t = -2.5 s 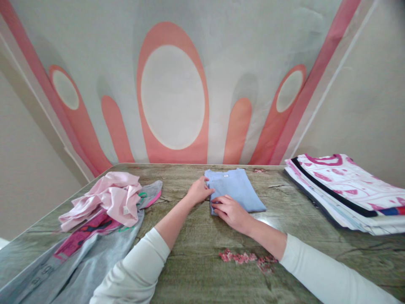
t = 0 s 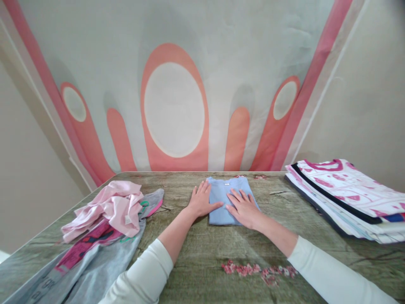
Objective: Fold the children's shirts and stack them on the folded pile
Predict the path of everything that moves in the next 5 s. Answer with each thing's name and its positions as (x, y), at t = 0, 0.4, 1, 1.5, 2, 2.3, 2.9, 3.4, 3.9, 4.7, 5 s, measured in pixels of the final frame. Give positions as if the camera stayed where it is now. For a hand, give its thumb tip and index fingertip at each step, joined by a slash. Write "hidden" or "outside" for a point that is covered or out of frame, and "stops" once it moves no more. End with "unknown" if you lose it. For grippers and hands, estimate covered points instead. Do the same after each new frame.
left hand: (222, 204)/(212, 185) (219, 195)/(213, 182) (230, 195)/(225, 184) (237, 203)/(231, 189) (233, 200)/(229, 188) (217, 191)/(217, 183) (215, 193)/(213, 182) (214, 190)/(211, 178) (238, 207)/(231, 193) (225, 210)/(224, 193) (237, 208)/(232, 195)

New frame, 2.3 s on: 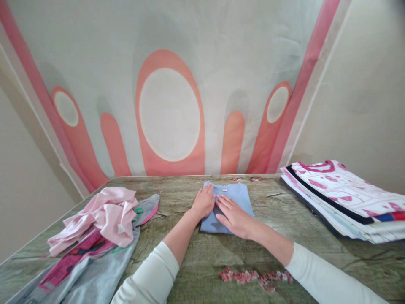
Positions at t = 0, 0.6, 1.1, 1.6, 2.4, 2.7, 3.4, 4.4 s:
light blue child's shirt: (228, 207) (228, 207) (228, 207) (228, 207) (230, 204) (226, 201) stops
left hand: (214, 196)/(214, 187) (212, 197)/(209, 186) (211, 194)/(207, 183) (235, 211)/(228, 197) (222, 215)/(221, 197) (235, 213)/(229, 200) (225, 216)/(230, 198) (208, 193)/(206, 186)

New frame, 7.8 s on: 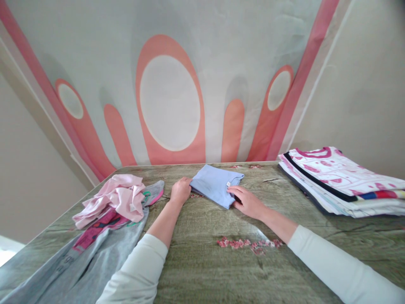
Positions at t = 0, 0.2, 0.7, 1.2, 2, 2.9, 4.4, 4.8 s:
light blue child's shirt: (216, 185) (216, 185) (216, 185) (216, 184) (216, 184) (215, 184) (229, 195) (233, 195)
left hand: (189, 186)/(194, 181) (189, 186)/(191, 178) (187, 185)/(190, 181) (187, 185)/(189, 183) (210, 201)/(220, 189) (232, 214)/(234, 193) (244, 219)/(235, 201) (238, 214)/(235, 198)
right hand: (236, 202)/(226, 192) (236, 202)/(227, 192) (234, 206)/(235, 210) (233, 207)/(234, 212) (233, 208)/(233, 211) (238, 210)/(245, 217) (238, 202)/(233, 186) (252, 184)/(251, 173)

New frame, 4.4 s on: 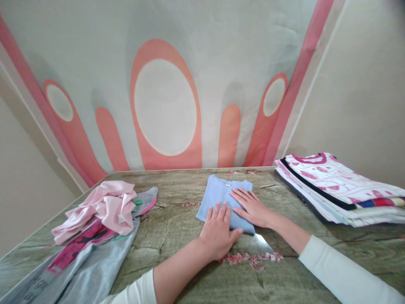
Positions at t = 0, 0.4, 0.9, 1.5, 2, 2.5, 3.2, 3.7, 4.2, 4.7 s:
light blue child's shirt: (226, 203) (231, 204) (226, 205) (228, 206) (228, 206) (228, 206) (228, 206) (230, 208) (231, 210) (233, 213)
left hand: (243, 230)/(233, 209) (236, 225)/(233, 207) (221, 213)/(218, 197) (207, 200)/(207, 192) (229, 219)/(228, 202) (229, 221)/(226, 202) (230, 223)/(231, 206) (205, 192)/(193, 184) (209, 202)/(203, 190) (207, 192)/(193, 181)
right hand: (235, 210)/(231, 193) (250, 191)/(249, 179) (235, 215)/(228, 199) (219, 278)/(204, 240) (235, 210)/(232, 194) (241, 200)/(242, 189) (236, 187)/(238, 179) (257, 206)/(256, 194) (255, 209)/(256, 204) (258, 211)/(257, 203)

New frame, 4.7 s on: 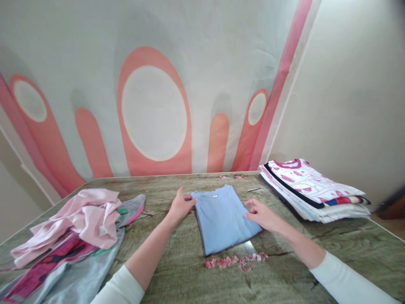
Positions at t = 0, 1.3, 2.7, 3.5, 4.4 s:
light blue child's shirt: (223, 218) (233, 217) (317, 170) (310, 178) (306, 188)
gray shirt with pink collar: (68, 269) (68, 269) (68, 269) (68, 269) outside
left hand: (198, 198)/(184, 187) (209, 198)/(205, 195) (315, 182)/(297, 170) (266, 244)/(268, 239) (132, 226)/(135, 217)
right hand: (246, 215)/(245, 207) (254, 214)/(249, 206) (346, 179)/(343, 174) (308, 188)/(313, 181) (190, 249)/(186, 232)

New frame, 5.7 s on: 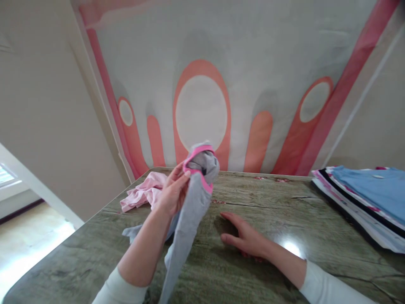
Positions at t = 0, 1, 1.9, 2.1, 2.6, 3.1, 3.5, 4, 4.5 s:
gray shirt with pink collar: (189, 207) (240, 217) (220, 213) (221, 213) (217, 220) (219, 222) (216, 212) (216, 210) (239, 189)
left hand: (195, 175)/(195, 166) (204, 206)/(203, 196) (233, 203)/(230, 187) (230, 203)/(232, 187) (235, 200)/(239, 198) (232, 192)/(233, 189) (216, 184)/(217, 183) (212, 181)/(214, 182) (214, 162)/(216, 160)
right hand: (224, 236)/(220, 213) (262, 193)/(258, 194) (254, 191)/(253, 194) (254, 191)/(254, 193) (252, 192)/(247, 198) (250, 200)/(247, 190) (271, 202)/(267, 187) (267, 191)/(263, 189) (299, 159)/(293, 160)

